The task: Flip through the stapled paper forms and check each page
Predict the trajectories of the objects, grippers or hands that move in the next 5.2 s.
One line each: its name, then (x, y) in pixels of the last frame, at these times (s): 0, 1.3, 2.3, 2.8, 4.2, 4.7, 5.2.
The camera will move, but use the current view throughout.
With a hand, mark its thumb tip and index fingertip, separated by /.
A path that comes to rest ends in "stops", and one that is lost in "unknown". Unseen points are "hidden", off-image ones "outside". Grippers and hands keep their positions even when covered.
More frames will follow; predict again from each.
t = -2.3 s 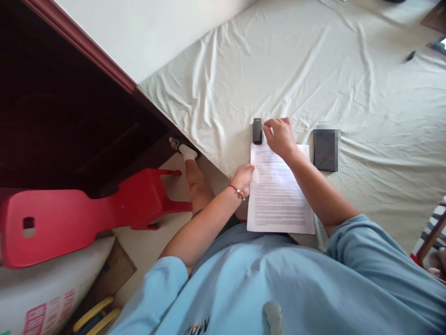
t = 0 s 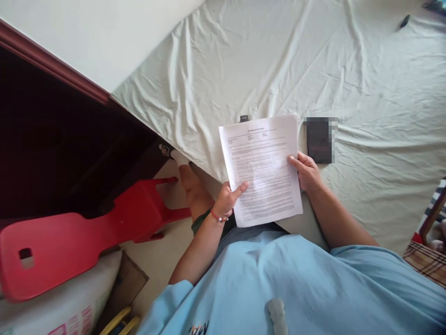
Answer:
right hand: (288, 157)/(281, 155) (289, 154)/(285, 157) (281, 163)/(285, 144) (288, 159)/(287, 150) (304, 167)/(273, 168) (297, 197)/(268, 196) (295, 197)/(268, 195)

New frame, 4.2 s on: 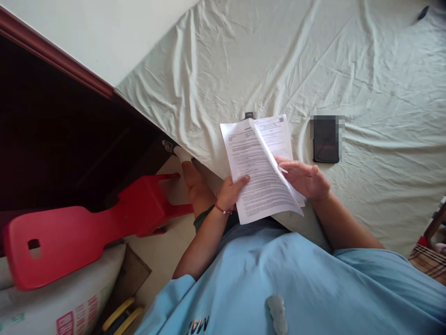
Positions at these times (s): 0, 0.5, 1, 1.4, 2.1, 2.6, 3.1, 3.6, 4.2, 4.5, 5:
right hand: (313, 166)/(279, 167) (304, 197)/(273, 195) (302, 197)/(274, 194) (301, 196)/(274, 193) (305, 173)/(278, 154) (324, 149)/(298, 137) (308, 153)/(294, 152) (289, 158)/(296, 143) (294, 157)/(293, 152) (293, 156)/(291, 152) (300, 159)/(280, 161)

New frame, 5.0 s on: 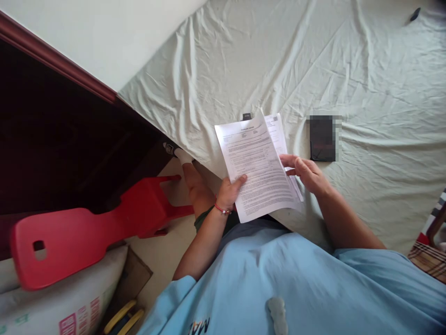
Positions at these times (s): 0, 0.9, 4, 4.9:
stapled paper forms: (259, 167) (257, 165) (247, 173) (246, 174)
right hand: (296, 158)/(277, 160) (294, 156)/(268, 168) (276, 226)/(251, 217) (263, 227)/(249, 221)

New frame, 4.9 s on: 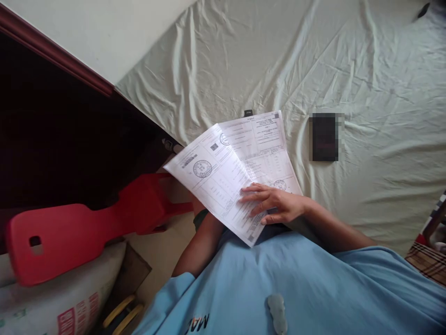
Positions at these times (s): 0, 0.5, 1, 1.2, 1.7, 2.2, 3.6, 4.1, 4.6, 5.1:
stapled paper forms: (247, 172) (245, 170) (257, 164) (260, 161) (259, 161) (259, 164) (249, 169) (248, 171) (256, 163) (267, 176)
right hand: (263, 226)/(250, 220) (283, 163)/(279, 153) (283, 163)/(284, 152) (286, 163)/(283, 152) (286, 163)/(280, 156) (290, 167)/(286, 159) (272, 211)/(256, 207) (271, 212)/(254, 207) (291, 175)/(277, 168) (288, 163)/(291, 147)

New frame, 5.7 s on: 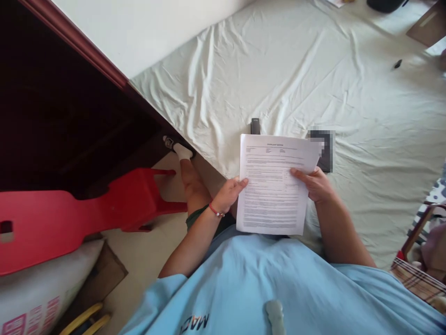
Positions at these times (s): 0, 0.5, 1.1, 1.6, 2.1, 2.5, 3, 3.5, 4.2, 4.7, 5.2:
stapled paper forms: (275, 184) (272, 195) (277, 201) (279, 195) (279, 188) (280, 189) (281, 196) (281, 196) (281, 193) (275, 193) (275, 193)
left hand: (250, 179)/(257, 179) (252, 176)/(258, 178) (259, 179)/(263, 183) (253, 156)/(250, 159) (254, 154)/(249, 153) (252, 152)/(253, 154) (255, 155)/(252, 158) (252, 157)/(249, 160) (259, 180)/(253, 189) (249, 182)/(246, 191) (249, 186)/(246, 183)
right hand: (290, 171)/(288, 167) (284, 157)/(287, 139) (260, 152)/(261, 160) (262, 148)/(262, 155) (263, 143)/(261, 144) (265, 151)/(249, 141) (270, 147)/(267, 138) (268, 147)/(265, 153) (271, 146)/(268, 153) stops

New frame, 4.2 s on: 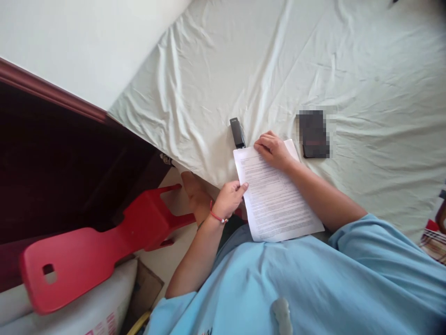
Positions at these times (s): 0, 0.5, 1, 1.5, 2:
stapled paper forms: (277, 192) (271, 193) (271, 193) (249, 185) (252, 186)
left hand: (251, 183)/(248, 192) (241, 188)/(241, 197) (242, 192)/(239, 188) (225, 197)/(229, 196) (229, 196)/(234, 196)
right hand: (255, 145)/(254, 152) (259, 145)/(258, 149) (257, 145)/(258, 150) (262, 138)/(261, 128) (269, 161)/(279, 171)

